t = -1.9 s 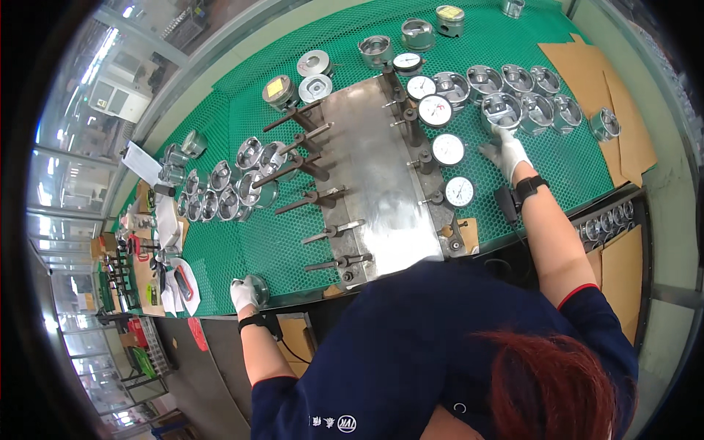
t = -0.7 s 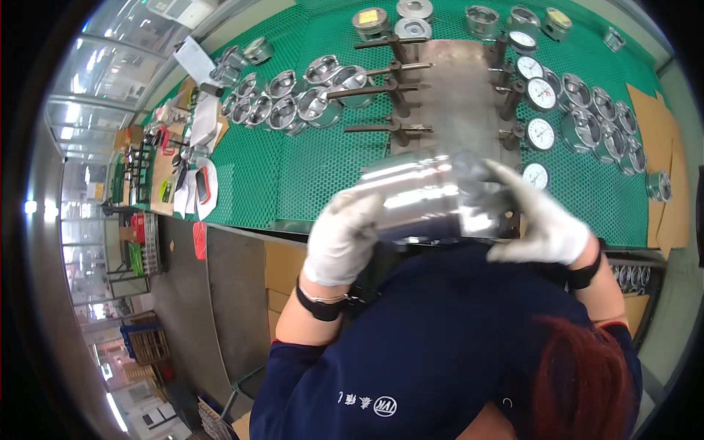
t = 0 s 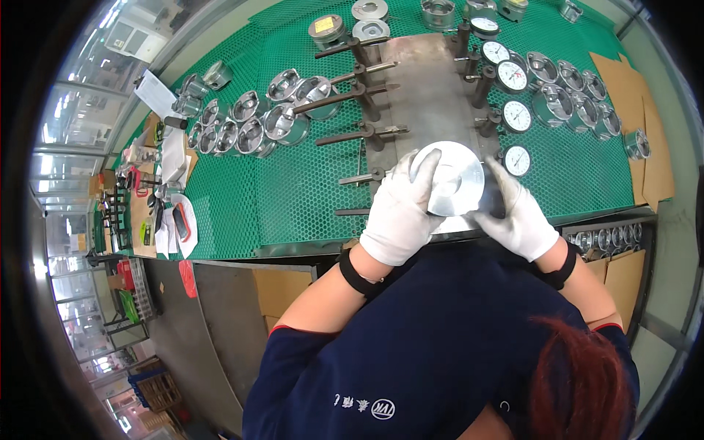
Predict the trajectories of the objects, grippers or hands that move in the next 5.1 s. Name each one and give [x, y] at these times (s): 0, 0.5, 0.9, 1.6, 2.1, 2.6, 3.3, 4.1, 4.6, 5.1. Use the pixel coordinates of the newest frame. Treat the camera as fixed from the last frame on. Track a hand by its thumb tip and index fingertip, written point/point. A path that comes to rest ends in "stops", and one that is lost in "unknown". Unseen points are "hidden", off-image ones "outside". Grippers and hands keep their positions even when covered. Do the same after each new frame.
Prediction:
silver piston: [447, 179] [454, 157] [453, 155] [518, 189] [567, 136] [533, 121] [527, 105] stops
silver piston: [252, 136] [252, 136] [252, 136] [252, 136] [252, 136] [252, 136] [264, 136] [310, 231] stops
silver piston: [246, 107] [246, 107] [246, 107] [246, 107] [246, 107] [246, 107] [252, 102] [327, 185] stops
silver piston: [227, 136] [227, 136] [227, 136] [227, 136] [227, 136] [227, 136] [229, 130] [286, 190] stops
silver piston: [284, 86] [284, 86] [284, 86] [284, 86] [284, 86] [284, 86] [284, 86] [284, 86] [286, 85] [295, 96]
silver piston: [316, 97] [316, 97] [316, 97] [316, 97] [316, 97] [316, 97] [316, 97] [316, 97] [321, 96] [324, 122]
silver piston: [285, 123] [285, 123] [285, 123] [285, 123] [285, 123] [285, 123] [285, 123] [285, 123] [293, 125] [292, 140]
left hand: [446, 211]/[436, 152] [452, 191]/[435, 129] [450, 188]/[436, 130] [475, 192]/[466, 169] [326, 203]/[311, 185] [277, 195]/[265, 183] [259, 124]/[254, 107] [321, 217]/[325, 195] [318, 98]/[289, 91] [321, 118]/[305, 106]
right hand: [472, 217]/[481, 158] [468, 221]/[475, 177] [467, 220]/[474, 178] [508, 220]/[522, 142] [579, 138]/[568, 135] [542, 112]/[532, 110] [538, 321]/[544, 315] [529, 251]/[538, 245] [521, 287]/[528, 286] [509, 281]/[518, 280]

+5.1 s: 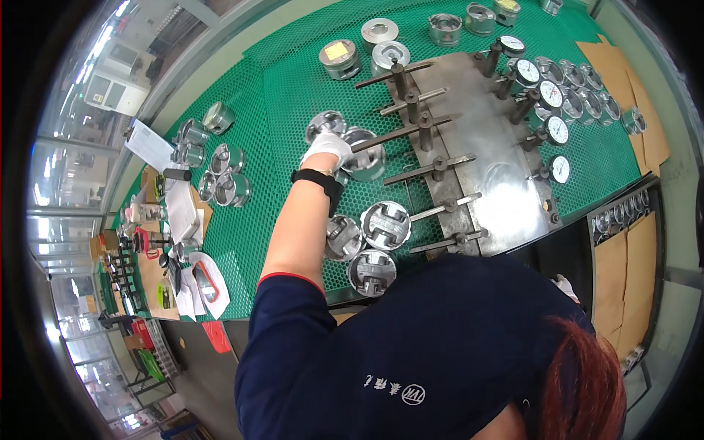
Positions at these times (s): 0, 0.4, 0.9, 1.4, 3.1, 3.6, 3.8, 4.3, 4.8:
silver piston: [231, 190] [231, 190] [241, 186] [249, 187] [544, 216] [517, 194] [524, 186] [519, 180] [551, 213]
silver piston: [208, 186] [208, 186] [212, 177] hidden [322, 274] stops
silver piston: [225, 161] [225, 161] [232, 154] [235, 157] [301, 228] stops
silver piston: [326, 129] [349, 140] stops
silver piston: [362, 153] [384, 171] stops
silver piston: [328, 176] [344, 189] [338, 187] stops
left hand: [357, 150]/[334, 138] [364, 163]/[342, 145] [231, 182]/[226, 162] [240, 178]/[232, 167] [524, 249]/[513, 184] [516, 221]/[508, 170] [518, 214]/[509, 160] [514, 210]/[503, 154] [527, 215]/[521, 190]
right hand: [548, 279]/[555, 276] [563, 269]/[565, 265] [567, 286]/[570, 282] [578, 285]/[580, 280] [541, 246]/[547, 164] [539, 235]/[530, 194] [531, 233]/[525, 194] [530, 230]/[526, 188] [557, 233]/[550, 166]

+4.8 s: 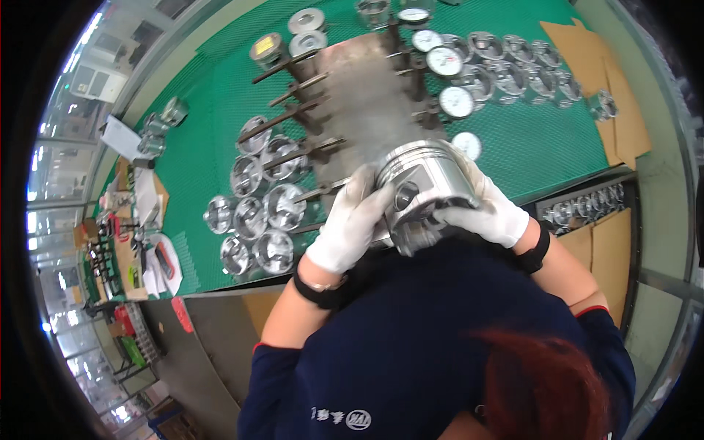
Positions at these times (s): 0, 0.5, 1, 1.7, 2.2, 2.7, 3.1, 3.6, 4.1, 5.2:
silver piston: [427, 194] [578, 131] [576, 121] stops
silver piston: [273, 252] [272, 250] [270, 250] [355, 233] [389, 184] [391, 159] [394, 158] [486, 191] [589, 162] [595, 162]
silver piston: [236, 255] [236, 255] [236, 255] [236, 255] [236, 255] [236, 255] [236, 255] [236, 255] [238, 253] [322, 229]
left hand: [393, 196]/[395, 170] [294, 254]/[273, 238] [301, 248]/[283, 247] [320, 237]/[338, 219] [400, 212]/[372, 158] [401, 191]/[377, 131] [404, 189]/[376, 130] [394, 216]/[405, 165] [256, 256]/[232, 242] [299, 242]/[302, 223]
right hand: [439, 217]/[437, 142] [585, 133]/[579, 131] [583, 127]/[587, 129] [388, 281]/[367, 167] [417, 211]/[408, 148] [428, 215]/[430, 170] [426, 216]/[429, 169] [503, 175]/[489, 141] [595, 168]/[591, 175] [413, 249]/[384, 177]

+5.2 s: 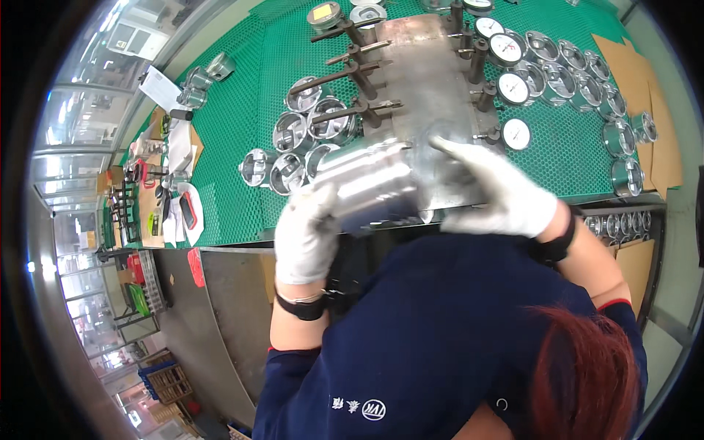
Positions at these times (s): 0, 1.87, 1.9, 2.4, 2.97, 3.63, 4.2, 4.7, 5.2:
silver piston: [368, 185] [445, 128] [445, 128] [533, 181] [599, 139] [598, 132] stops
silver piston: [323, 161] [323, 161] [323, 161] [323, 161] [328, 159] [329, 170] [369, 195] [437, 155] [447, 132]
left hand: [340, 197]/[347, 178] [441, 159]/[427, 104] [439, 157]/[426, 105] [461, 194]/[463, 145] [319, 190]/[313, 165] [352, 185]/[343, 182] [341, 200]/[347, 182] [438, 180]/[424, 118] [453, 167]/[433, 101]
right hand: [454, 222]/[437, 144] [465, 198]/[476, 153] [465, 199]/[476, 154] [542, 172]/[540, 124] [603, 138]/[597, 151] [578, 108]/[590, 94] [426, 243]/[418, 143] [440, 187]/[434, 114] [468, 194]/[477, 149]

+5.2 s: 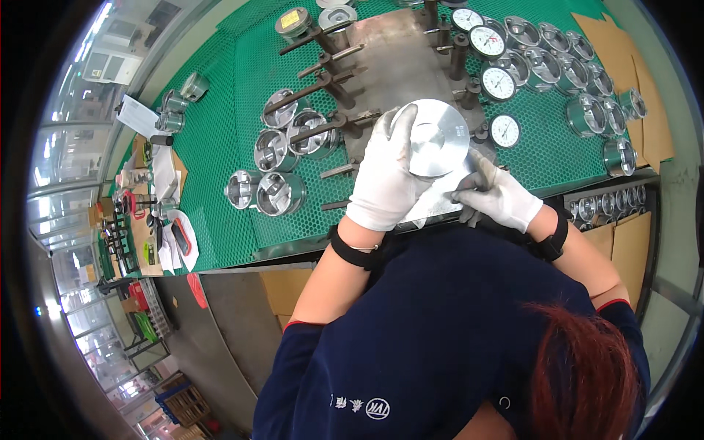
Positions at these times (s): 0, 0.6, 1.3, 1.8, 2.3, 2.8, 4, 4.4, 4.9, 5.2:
silver piston: [432, 139] [432, 136] [585, 127] [551, 106] stops
silver piston: [279, 194] [279, 194] [281, 188] [275, 198] [347, 205] [433, 161] [430, 134] [517, 178] [597, 161] [596, 155]
left hand: [442, 172]/[414, 107] [440, 172]/[413, 105] [298, 179]/[278, 160] [293, 188]/[282, 192] [314, 206]/[338, 190] [428, 193]/[417, 135] [434, 167]/[415, 108] [433, 183]/[431, 139] [260, 196]/[242, 180] [256, 189]/[249, 189]
right hand: [460, 198]/[465, 148] [458, 195]/[465, 150] [597, 142]/[587, 129] [562, 113]/[569, 115] [452, 220]/[437, 143] [442, 191]/[429, 125] [459, 200]/[465, 151] [551, 175]/[528, 131] [604, 159]/[598, 162] [610, 166]/[608, 167]

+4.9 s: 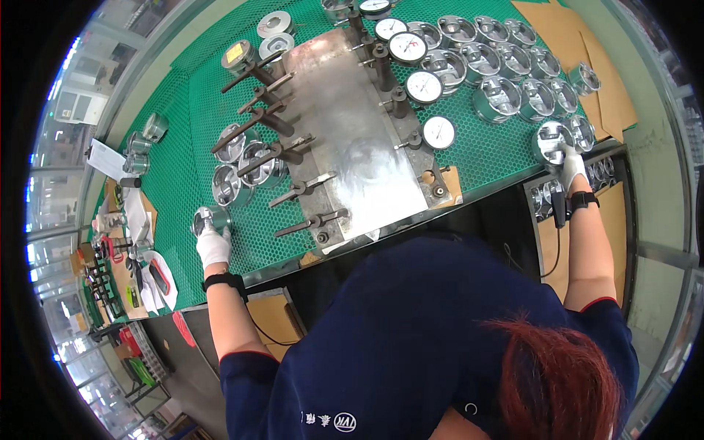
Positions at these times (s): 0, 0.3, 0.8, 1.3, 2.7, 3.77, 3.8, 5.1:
silver piston: [210, 222] [213, 230] [253, 246] [359, 181] [359, 149] [470, 121] [470, 121] [448, 120]
silver piston: [230, 143] [230, 143] [230, 143] [230, 143] [230, 143] [236, 143] [236, 143] [246, 210]
silver piston: [259, 164] [259, 164] [259, 164] [259, 164] [259, 164] [265, 168] [266, 168] [270, 259]
silver piston: [228, 184] [228, 184] [228, 184] [228, 184] [228, 184] [229, 182] [229, 182] [218, 235]
left hand: [225, 230]/[207, 216] [220, 224]/[214, 225] [217, 240]/[231, 239] [354, 214]/[333, 163] [373, 177]/[340, 128] [264, 162]/[246, 138] [264, 161]/[245, 137] [237, 268]/[253, 255]
right hand: [560, 139]/[555, 144] [568, 145]/[566, 147] [432, 178]/[418, 137] [374, 207]/[351, 139] [400, 205]/[403, 155] [479, 127]/[474, 127] [477, 122]/[472, 123] [414, 164]/[397, 137]

